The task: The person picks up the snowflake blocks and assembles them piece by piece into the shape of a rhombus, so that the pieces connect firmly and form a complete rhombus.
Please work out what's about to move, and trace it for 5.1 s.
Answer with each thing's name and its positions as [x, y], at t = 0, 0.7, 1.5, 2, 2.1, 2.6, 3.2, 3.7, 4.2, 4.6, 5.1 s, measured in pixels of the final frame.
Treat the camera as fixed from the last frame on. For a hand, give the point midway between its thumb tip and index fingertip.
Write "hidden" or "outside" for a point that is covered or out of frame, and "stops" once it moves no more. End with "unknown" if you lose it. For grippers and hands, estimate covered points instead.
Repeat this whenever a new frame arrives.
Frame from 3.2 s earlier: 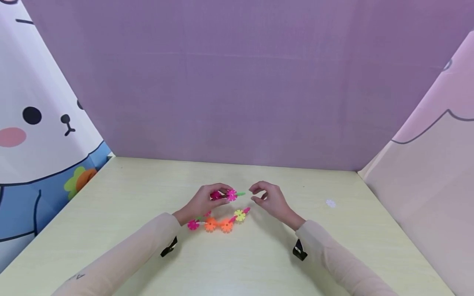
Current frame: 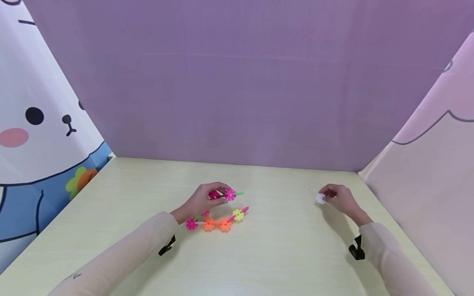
white snowflake block: [321, 198] [282, 197] [251, 194] [248, 194] [247, 194] [247, 194] [246, 193] [245, 192] stops
right hand: [321, 196] [282, 195] [251, 192] [248, 193] [248, 192] [247, 192] [247, 192] [249, 202] [243, 209] [242, 206] [240, 203]

